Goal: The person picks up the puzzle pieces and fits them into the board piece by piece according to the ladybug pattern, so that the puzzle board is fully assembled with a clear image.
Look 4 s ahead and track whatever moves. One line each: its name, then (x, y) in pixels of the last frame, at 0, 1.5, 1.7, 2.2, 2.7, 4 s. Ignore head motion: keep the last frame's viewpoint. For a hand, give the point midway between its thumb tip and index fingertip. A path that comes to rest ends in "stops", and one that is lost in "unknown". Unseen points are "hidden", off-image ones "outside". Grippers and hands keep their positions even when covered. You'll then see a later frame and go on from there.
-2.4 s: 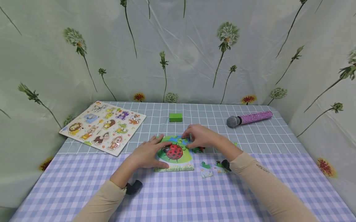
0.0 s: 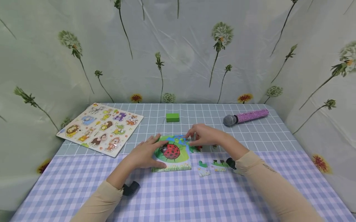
left hand: (165, 154) (152, 158) unknown
right hand: (186, 143) (193, 150) (193, 149) (193, 149) (192, 150) (188, 148)

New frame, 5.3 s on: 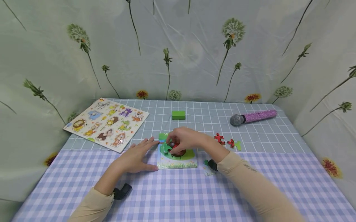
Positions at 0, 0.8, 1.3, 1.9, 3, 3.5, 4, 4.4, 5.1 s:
right hand: (167, 150) (163, 153) (164, 153) (163, 153) (163, 152) (163, 152) (174, 148) (193, 143) (215, 141)

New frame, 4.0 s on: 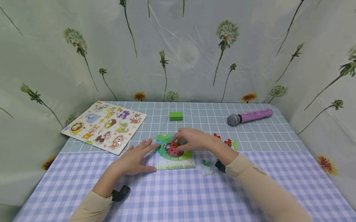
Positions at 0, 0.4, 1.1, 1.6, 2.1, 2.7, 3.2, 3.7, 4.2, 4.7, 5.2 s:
red spotted puzzle piece: (217, 136) (217, 137) (216, 139) (217, 140) (217, 140) (213, 140) (212, 139) (211, 139) (206, 139) (198, 140) (191, 141)
right hand: (172, 148) (191, 143) (212, 141) (214, 142) (214, 142) (211, 141) (211, 140) (212, 140) (206, 140) (198, 141) (190, 143)

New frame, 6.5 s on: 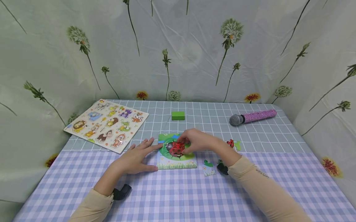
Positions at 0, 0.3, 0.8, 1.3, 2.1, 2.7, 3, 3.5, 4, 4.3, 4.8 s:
right hand: (178, 150) (176, 152) (176, 152) (176, 152) (175, 151) (176, 150) (177, 150) (185, 147) (198, 142) (207, 139) (222, 140)

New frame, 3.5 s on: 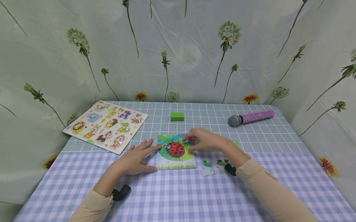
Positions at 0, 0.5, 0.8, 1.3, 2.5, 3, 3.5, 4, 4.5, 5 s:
red and light green puzzle piece: (237, 144) (237, 144) (237, 144) (237, 144) (232, 144) (232, 144) (231, 144) (229, 142) (221, 141) (210, 139)
right hand: (184, 148) (197, 143) (206, 140) (220, 140) (231, 145) (231, 146) (231, 146) (228, 145) (221, 143) (210, 143)

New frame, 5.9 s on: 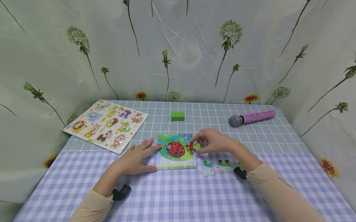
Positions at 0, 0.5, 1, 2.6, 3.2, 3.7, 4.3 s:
red and light green puzzle piece: (193, 147) (187, 149) stops
right hand: (193, 149) (186, 153) (185, 153) (184, 153) (186, 153) (197, 160) (203, 172)

